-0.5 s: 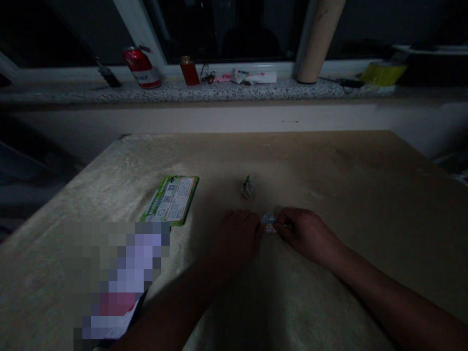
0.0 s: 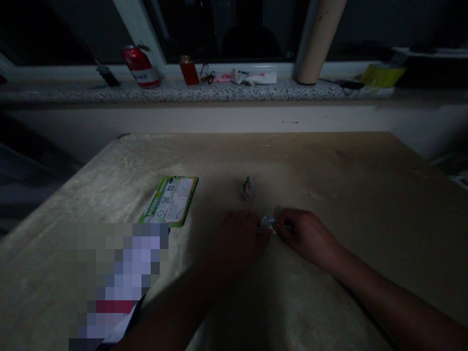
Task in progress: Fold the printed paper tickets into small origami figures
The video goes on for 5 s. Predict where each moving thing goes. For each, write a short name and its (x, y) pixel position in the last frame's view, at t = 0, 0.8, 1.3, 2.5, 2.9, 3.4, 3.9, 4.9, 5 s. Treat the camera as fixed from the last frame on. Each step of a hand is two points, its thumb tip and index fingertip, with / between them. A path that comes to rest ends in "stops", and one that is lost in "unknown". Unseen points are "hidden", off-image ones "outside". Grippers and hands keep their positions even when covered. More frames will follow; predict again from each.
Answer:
right hand: (279, 227)/(280, 231) (277, 228)/(280, 230) (279, 226)/(279, 227) (278, 226)/(273, 229) (273, 226)/(274, 229) (274, 230)/(276, 231) (275, 229)/(272, 224) (283, 224)/(289, 226) (285, 221)/(290, 224)

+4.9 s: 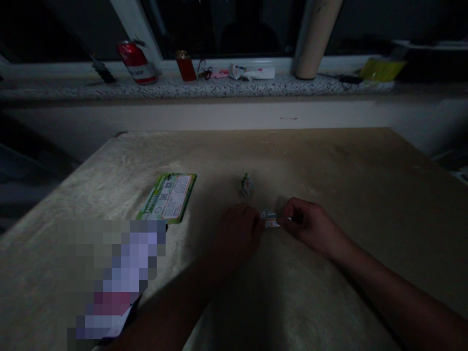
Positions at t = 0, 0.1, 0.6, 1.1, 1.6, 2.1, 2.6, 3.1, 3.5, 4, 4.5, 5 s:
partly folded printed paper ticket: (270, 219) (271, 218) (265, 217) (264, 218) (268, 217) (267, 218) (268, 218) (270, 219) (274, 219) (276, 217) (277, 222) (283, 213)
left hand: (262, 221)/(259, 225) (264, 219)/(261, 222) (270, 224)/(266, 211) (269, 227)/(274, 232) (269, 226)/(267, 233) (270, 226)/(266, 234) (272, 226)/(265, 234) (274, 225)/(260, 231) (273, 225)/(258, 231) (275, 225)/(262, 233) (277, 232)/(263, 237) (264, 227)/(262, 225)
right hand: (281, 220)/(288, 222) (284, 217)/(288, 220) (287, 219)/(291, 222) (283, 236)/(283, 228) (283, 227)/(287, 233) (284, 224)/(294, 234) (283, 225)/(296, 233) (286, 221)/(300, 230) (276, 236)/(278, 231) (281, 227)/(283, 234) (282, 232)/(286, 242) (287, 221)/(286, 233)

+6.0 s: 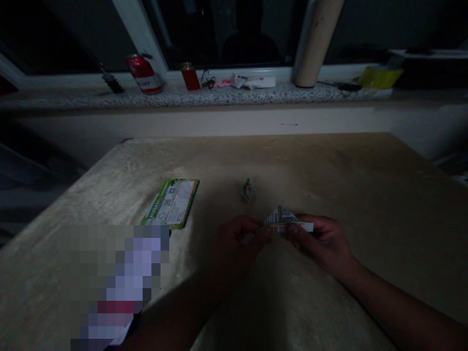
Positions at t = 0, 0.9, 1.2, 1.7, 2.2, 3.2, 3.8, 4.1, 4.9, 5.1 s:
partly folded printed paper ticket: (282, 219) (276, 222) (279, 220) (277, 223) (272, 235) (278, 245) (282, 251) (284, 253) (278, 226) (283, 228)
left hand: (268, 230)/(263, 237) (271, 233)/(263, 215) (266, 229)/(253, 211) (271, 234)/(264, 218) (276, 245)/(273, 253) (279, 243)/(273, 261) (282, 244)/(274, 262) (282, 247)/(275, 264) (273, 236)/(268, 235) (274, 235)/(267, 237)
right hand: (288, 227)/(288, 240) (283, 227)/(287, 242) (286, 225)/(289, 239) (284, 231)/(289, 243) (278, 242)/(279, 246) (277, 240)/(282, 248) (276, 240)/(281, 245) (275, 231)/(284, 247) (284, 235)/(286, 238) (281, 238)/(283, 241)

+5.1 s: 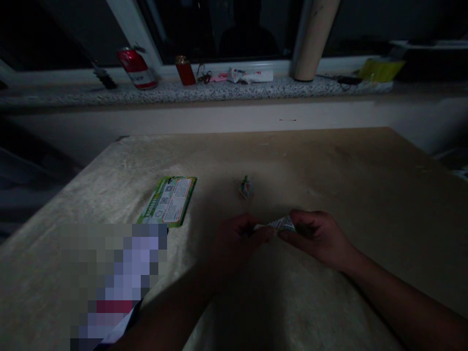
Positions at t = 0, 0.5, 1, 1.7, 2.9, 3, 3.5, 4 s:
partly folded printed paper ticket: (281, 225) (286, 227) (286, 232) (285, 221) (298, 228) (299, 227) (300, 235) (277, 248)
left hand: (272, 232)/(265, 234) (266, 228)/(264, 230) (269, 239)/(264, 236) (265, 229)/(252, 234) (279, 254)/(271, 272) (280, 257)/(267, 273) (286, 255)/(275, 270) (273, 233)/(273, 244)
right hand: (279, 235)/(280, 238) (285, 232)/(286, 234) (296, 231)/(285, 229) (274, 246)/(268, 245) (277, 250)/(289, 265) (284, 246)/(290, 259) (280, 256)/(293, 265) (282, 276)/(294, 275)

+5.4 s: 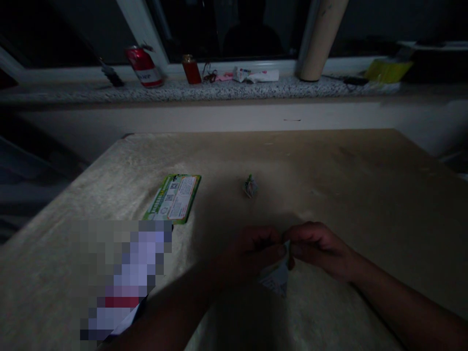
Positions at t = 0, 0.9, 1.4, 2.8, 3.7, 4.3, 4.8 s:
partly folded printed paper ticket: (278, 273) (279, 271) (283, 268) (275, 242) (282, 239) stops
left hand: (291, 249)/(279, 263) (286, 251)/(271, 263) (290, 249)/(276, 265) (274, 221)/(269, 235) (283, 239)/(286, 225) stops
right hand: (290, 253)/(288, 264) (285, 249)/(300, 263) (290, 254)/(305, 265) (282, 231)/(284, 243) (283, 244)/(278, 239) (282, 248)/(277, 241) (285, 240)/(270, 228)

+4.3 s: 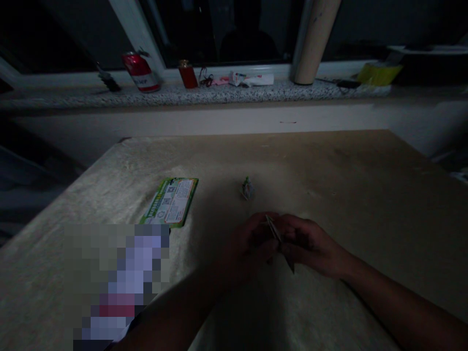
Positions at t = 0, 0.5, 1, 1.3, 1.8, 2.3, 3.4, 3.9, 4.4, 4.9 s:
partly folded printed paper ticket: (279, 241) (281, 240) (284, 235) (284, 240) (284, 247) (292, 251) (271, 218) (271, 224) (268, 233) (265, 231)
left hand: (278, 244)/(281, 223) (280, 245)/(284, 225) (280, 244)/(285, 220) (275, 228)/(277, 223) (275, 233)/(277, 229) (280, 236)/(278, 234) (268, 220)/(269, 220) (268, 224)/(268, 230) (277, 233)/(275, 241) (272, 230)/(274, 228)
right hand: (278, 250)/(274, 243) (282, 241)/(267, 230) (284, 232)/(273, 223) (284, 239)/(278, 222) (285, 246)/(280, 232) (286, 244)/(284, 237) (289, 244)/(282, 217) (285, 231)/(280, 227) (291, 228)/(282, 235) (286, 231)/(288, 238)

